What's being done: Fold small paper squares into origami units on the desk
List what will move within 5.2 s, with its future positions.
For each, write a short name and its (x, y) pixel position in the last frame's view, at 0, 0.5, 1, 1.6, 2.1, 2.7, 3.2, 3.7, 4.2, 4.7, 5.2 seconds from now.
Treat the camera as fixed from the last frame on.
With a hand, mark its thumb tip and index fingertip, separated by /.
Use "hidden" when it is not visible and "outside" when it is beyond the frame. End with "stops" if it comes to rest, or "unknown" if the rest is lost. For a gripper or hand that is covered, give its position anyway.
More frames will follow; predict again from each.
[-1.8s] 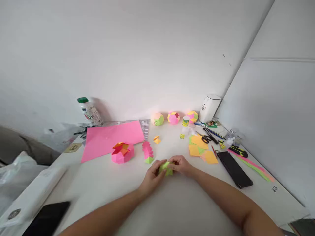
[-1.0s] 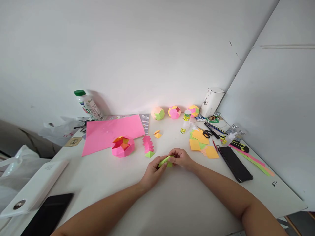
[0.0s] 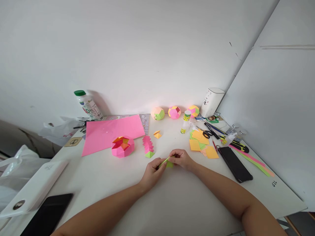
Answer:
green folded paper square: (168, 163) (168, 164) (168, 165) (166, 162) (166, 165) (168, 167) (168, 166) (169, 167) (170, 166) (170, 171) (168, 164)
left hand: (166, 162)/(171, 161) (166, 162)/(170, 164) (166, 162)/(169, 166) (167, 160)/(166, 160) (167, 161)/(164, 157) (167, 160)/(163, 163) (162, 158)/(160, 162) (164, 160)/(163, 160) (161, 160)/(160, 163) (167, 165)/(164, 169) (163, 159)/(161, 164)
right hand: (169, 159)/(170, 159) (169, 160)/(169, 160) (168, 160)/(170, 161) (171, 155)/(167, 155) (167, 160)/(165, 160) (167, 161)/(166, 163) (168, 160)/(168, 161) (168, 160)/(167, 162) (169, 159)/(171, 162) (169, 167)/(169, 166) (172, 154)/(174, 155)

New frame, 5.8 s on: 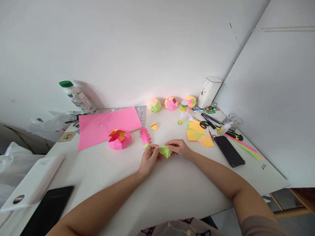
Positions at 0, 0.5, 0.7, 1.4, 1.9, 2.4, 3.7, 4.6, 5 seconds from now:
left hand: (160, 147)/(158, 148) (160, 149)/(158, 147) (161, 149)/(160, 148) (163, 153)/(164, 146) (162, 151)/(158, 148) (162, 152)/(162, 146) (163, 152)/(163, 145) (164, 151)/(166, 148) (164, 151)/(167, 151)
right hand: (168, 147)/(164, 146) (167, 150)/(164, 147) (167, 149)/(164, 147) (166, 151)/(164, 148) (166, 151)/(168, 152) (166, 151)/(169, 152) (166, 150)/(167, 153) (167, 150)/(167, 145) (166, 149)/(166, 148)

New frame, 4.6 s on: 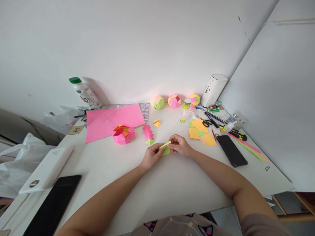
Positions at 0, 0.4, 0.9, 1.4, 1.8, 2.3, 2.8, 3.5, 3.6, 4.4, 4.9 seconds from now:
left hand: (165, 148)/(168, 145) (166, 148)/(168, 148) (166, 148)/(168, 149) (166, 149)/(167, 151) (167, 149)/(168, 151) (166, 149)/(166, 151) (166, 148)/(166, 149) (165, 147)/(164, 149) (165, 147)/(164, 149) (165, 148)/(165, 150) (166, 148)/(165, 152)
right hand: (168, 147)/(169, 142) (168, 146)/(168, 145) (168, 146)/(168, 146) (169, 145)/(169, 145) (170, 144)/(170, 145) (168, 146)/(167, 145) (168, 146)/(167, 146) (167, 146)/(167, 148) stops

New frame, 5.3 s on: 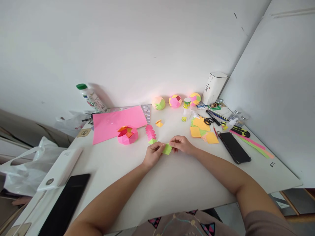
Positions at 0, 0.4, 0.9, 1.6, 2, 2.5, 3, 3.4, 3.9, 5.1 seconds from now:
left hand: (165, 145)/(166, 149) (168, 147)/(167, 149) (167, 146)/(165, 148) (165, 144)/(164, 147) (158, 139)/(159, 146) (165, 144)/(164, 147) (165, 143)/(163, 147) (167, 145)/(165, 150) (167, 146)/(165, 149) (164, 143)/(165, 142)

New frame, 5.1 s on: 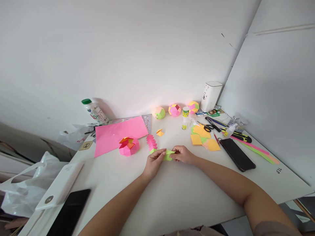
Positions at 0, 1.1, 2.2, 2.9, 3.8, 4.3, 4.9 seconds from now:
green folded paper square: (168, 155) (169, 158) (168, 160) (167, 160) (167, 159) (168, 160) (169, 161)
left hand: (165, 153)/(166, 151) (168, 158)/(168, 151) (167, 158)/(167, 153) (167, 158)/(167, 153) (168, 156)/(166, 152) (168, 156)/(167, 152) (168, 156)/(167, 158)
right hand: (170, 157)/(173, 156) (171, 152)/(169, 150) (170, 155)/(168, 154) (170, 154)/(169, 154) (170, 158)/(167, 155) (169, 157)/(167, 155) (169, 157)/(168, 157)

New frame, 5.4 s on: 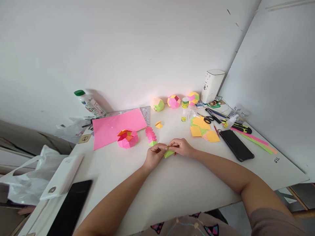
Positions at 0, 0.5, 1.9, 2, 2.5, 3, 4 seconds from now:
green folded paper square: (169, 153) (169, 153) (171, 151) (169, 153) (168, 146) (166, 147) (167, 149)
left hand: (168, 149)/(167, 149) (167, 149)/(167, 149) (162, 144)/(160, 148) (164, 145)/(163, 147) (164, 145)/(163, 148) (167, 148)/(164, 141) (168, 147)/(167, 149)

